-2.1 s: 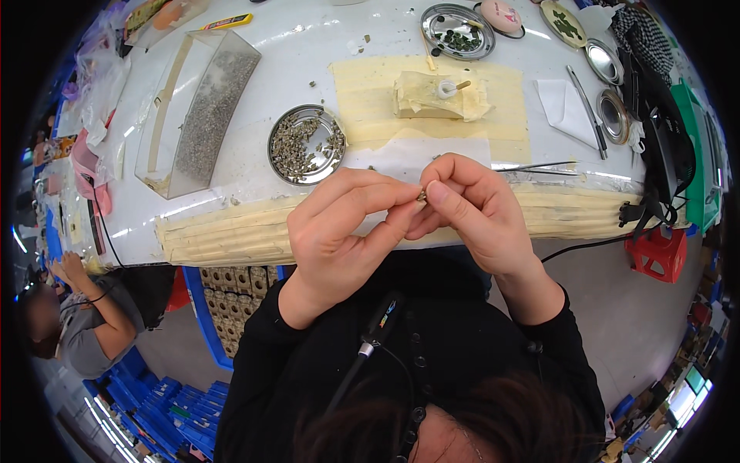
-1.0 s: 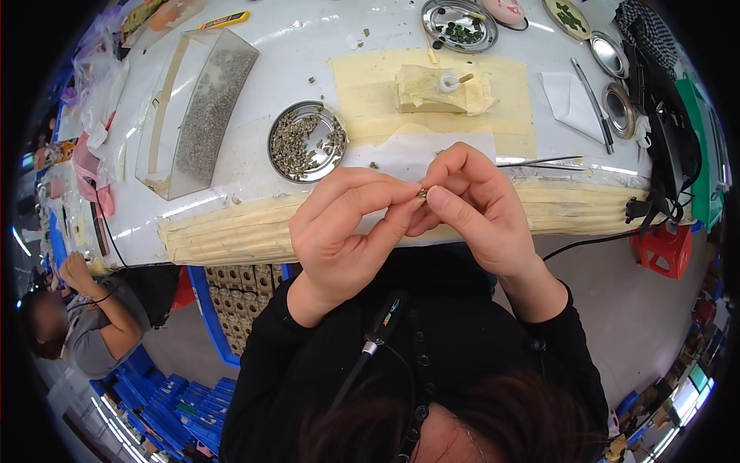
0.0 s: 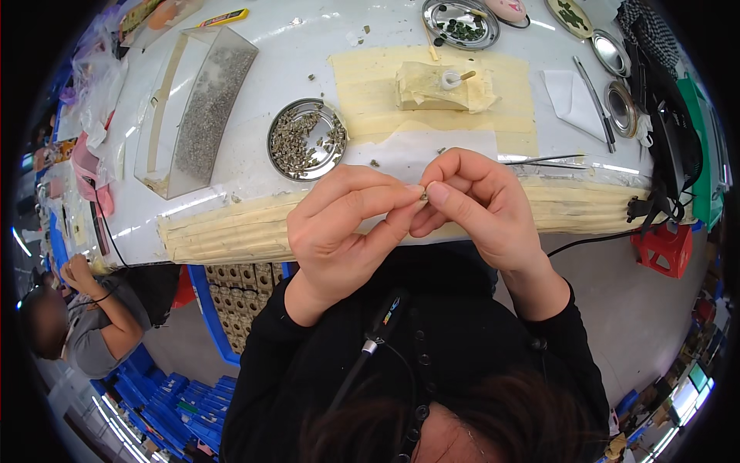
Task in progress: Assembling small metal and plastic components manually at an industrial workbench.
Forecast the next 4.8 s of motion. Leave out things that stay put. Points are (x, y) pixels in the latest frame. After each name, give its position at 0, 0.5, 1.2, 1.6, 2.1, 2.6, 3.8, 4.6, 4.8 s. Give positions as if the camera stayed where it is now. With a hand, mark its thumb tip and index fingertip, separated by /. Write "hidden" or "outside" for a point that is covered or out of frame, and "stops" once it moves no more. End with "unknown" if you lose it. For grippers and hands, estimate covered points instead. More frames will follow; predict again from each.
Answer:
small metal component: (423, 197) (421, 188) (422, 185) (426, 191) (428, 203) (420, 246) hidden hidden hidden
small metal component: (375, 163) (375, 163) (375, 163) (375, 163) (375, 163) (375, 163) (407, 189) stops
left hand: (407, 201)/(408, 188) (399, 191)/(403, 183) (404, 188)/(404, 180) (409, 198)/(407, 190) (409, 208)/(410, 195) (411, 248)/(414, 233) (388, 193)/(389, 173) (393, 200)/(384, 182) (399, 210)/(391, 192)
right hand: (436, 186)/(421, 190) (426, 198)/(425, 185) (427, 191)/(429, 183) (433, 187)/(429, 188) (437, 190)/(424, 201) (426, 237)/(422, 232) (414, 182)/(407, 184) (417, 194)/(417, 182) (413, 198)/(412, 187)

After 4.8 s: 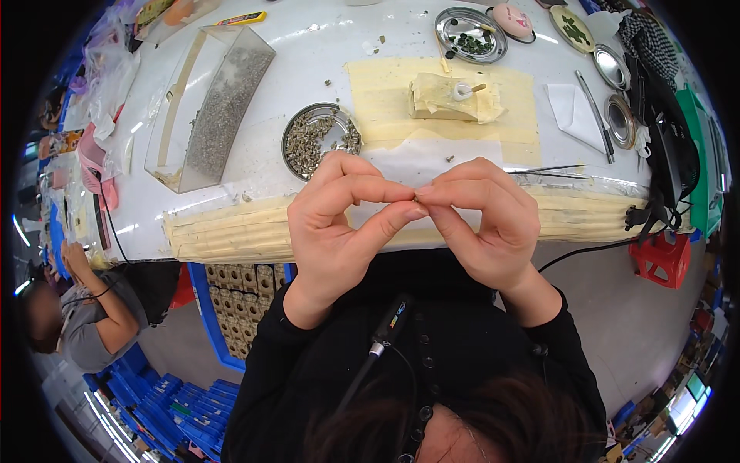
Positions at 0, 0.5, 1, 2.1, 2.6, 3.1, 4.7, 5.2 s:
small metal component: (415, 197) (418, 197) (428, 202) (424, 196) (427, 203) (426, 203) (426, 175) (439, 180)
needle applicator with a tan handle: (476, 89) (476, 89) (476, 89) (476, 89) (476, 89) (476, 89) (519, 142) (496, 167)
left hand: (410, 214)/(403, 195) (418, 210)/(419, 187) (398, 214)/(418, 187) (417, 212)/(410, 192) (411, 208)/(414, 191) (414, 209)/(412, 196) (406, 180)/(406, 170) (415, 187)/(418, 175)
right hand: (423, 203)/(425, 191) (427, 205)/(424, 190) (434, 196)/(418, 197) (426, 195)/(436, 187) (424, 200)/(434, 193) (424, 199)/(435, 192) (521, 145)/(527, 126) (509, 169)/(503, 150)

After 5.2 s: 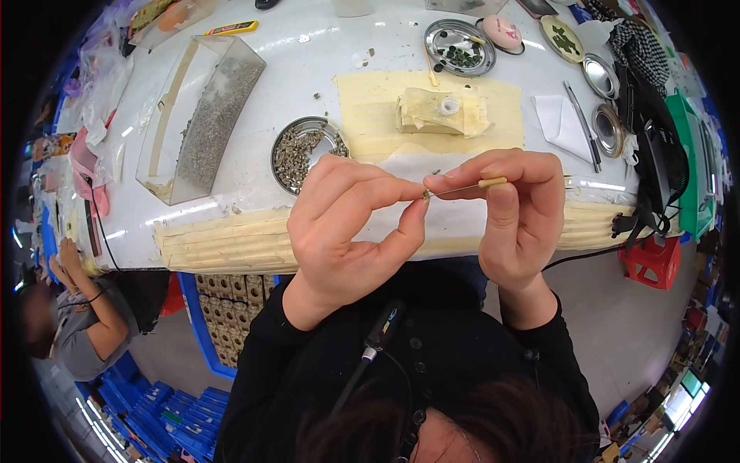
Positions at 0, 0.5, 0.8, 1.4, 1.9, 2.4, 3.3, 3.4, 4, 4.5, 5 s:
small metal component: (425, 194) (425, 195) (425, 194) (424, 196) (405, 195) (409, 196) (415, 195) (416, 197) (419, 216) (418, 210) (418, 220)
needle applicator with a tan handle: (481, 184) (478, 186) (477, 186) (514, 162) (465, 104) stops
left hand: (402, 201)/(405, 190) (403, 200)/(406, 189) (407, 199)/(409, 190) (400, 200)/(405, 190) (386, 200)/(389, 190) (388, 204)/(396, 193) (388, 200)/(399, 191) (390, 203)/(400, 194) (401, 222)/(404, 208) (402, 220)/(406, 206) (409, 233)/(408, 216)
right hand: (494, 185)/(488, 166) (496, 188)/(488, 168) (490, 187)/(484, 168) (526, 163)/(517, 147) (472, 118)/(476, 101) (418, 198)/(422, 194) (423, 196)/(429, 190) (421, 199)/(428, 194) (423, 209)/(416, 212) (425, 205)/(418, 207) (425, 210)/(417, 215)

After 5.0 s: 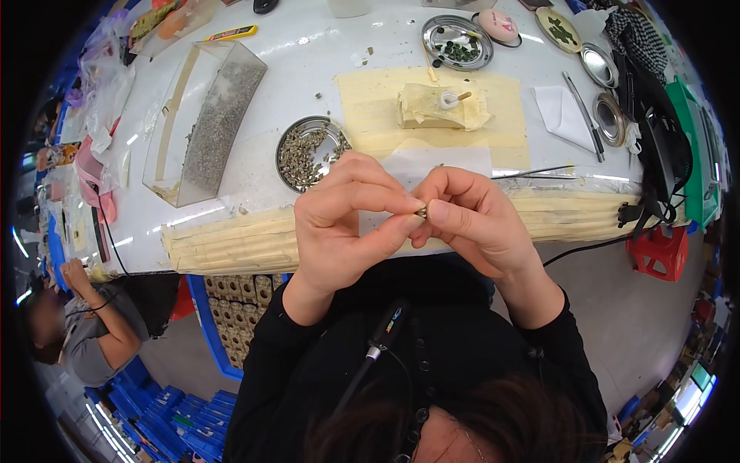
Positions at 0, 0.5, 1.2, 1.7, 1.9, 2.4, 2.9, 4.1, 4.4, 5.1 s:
small metal component: (422, 213) (422, 210) (425, 198) (420, 214) (422, 199) (421, 199) (422, 201) (419, 202) (416, 191) (419, 193)
left hand: (414, 226)/(412, 208) (413, 221)/(414, 204) (404, 205)/(410, 194) (414, 223)/(410, 207) (404, 205)/(408, 196) (411, 207)/(409, 198) (410, 207)/(409, 198) (407, 211)/(408, 198) (401, 200)/(403, 193) (402, 202)/(410, 193)
right hand: (429, 203)/(421, 208) (431, 204)/(422, 205) (436, 200)/(428, 193) (430, 203)/(416, 208) (433, 200)/(426, 196) (434, 199)/(426, 198) (434, 199)/(423, 196) (430, 188)/(417, 199) (429, 191)/(420, 193) (428, 197)/(427, 194)

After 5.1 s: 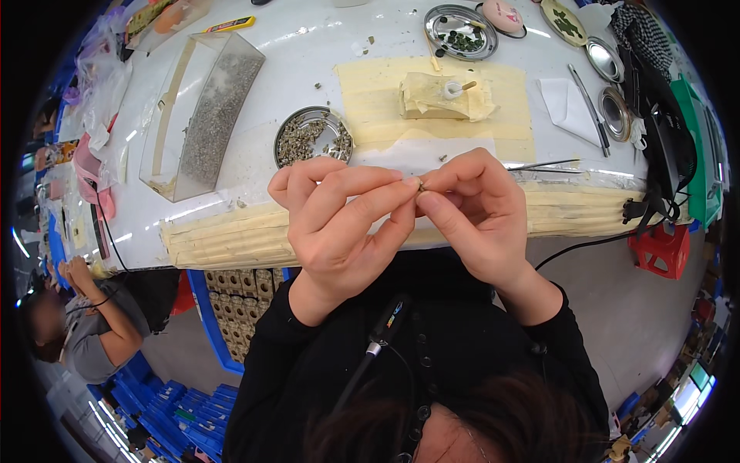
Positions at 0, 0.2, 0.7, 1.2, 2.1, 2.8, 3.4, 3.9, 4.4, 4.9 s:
left hand: (404, 196)/(412, 186) (410, 202)/(414, 190) (413, 206)/(411, 197) (409, 198)/(409, 186) (412, 209)/(410, 193) (407, 204)/(413, 188) (393, 198)/(404, 188) (390, 194)/(396, 184) (396, 203)/(400, 192) (392, 198)/(396, 187)

